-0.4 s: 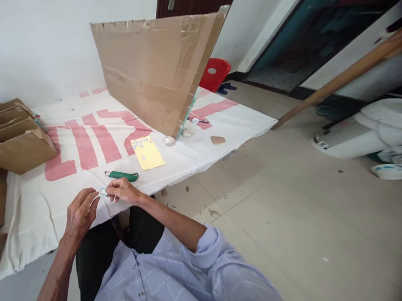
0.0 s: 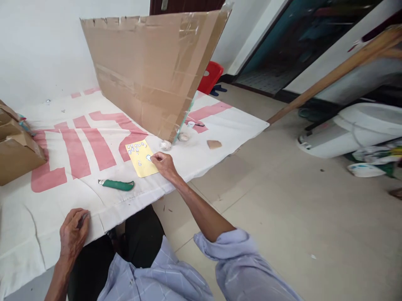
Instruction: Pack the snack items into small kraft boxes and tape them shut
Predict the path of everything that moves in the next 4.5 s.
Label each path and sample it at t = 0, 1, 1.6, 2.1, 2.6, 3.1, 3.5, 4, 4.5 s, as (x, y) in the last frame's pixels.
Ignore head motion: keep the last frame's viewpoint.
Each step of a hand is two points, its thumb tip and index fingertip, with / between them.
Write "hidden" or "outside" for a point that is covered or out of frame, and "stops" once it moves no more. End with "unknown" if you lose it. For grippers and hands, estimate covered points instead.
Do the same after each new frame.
small dark-rimmed round sticker: (148, 157) (143, 148) (144, 151) hidden hidden hidden hidden (141, 150) (143, 154)
left hand: (86, 214)/(87, 213) (87, 212)/(89, 212) (88, 213)/(90, 212) (87, 213)/(91, 213) (83, 217)/(87, 215) (85, 230)/(88, 225) (84, 229)/(87, 224) (89, 215)/(92, 211) (115, 175)/(119, 170)
right hand: (150, 158)/(152, 162) (144, 148)/(144, 152) (146, 151)/(145, 151) (146, 151)/(144, 153) (152, 148)/(146, 150) (146, 165)/(143, 164) (145, 150)/(144, 149) stops

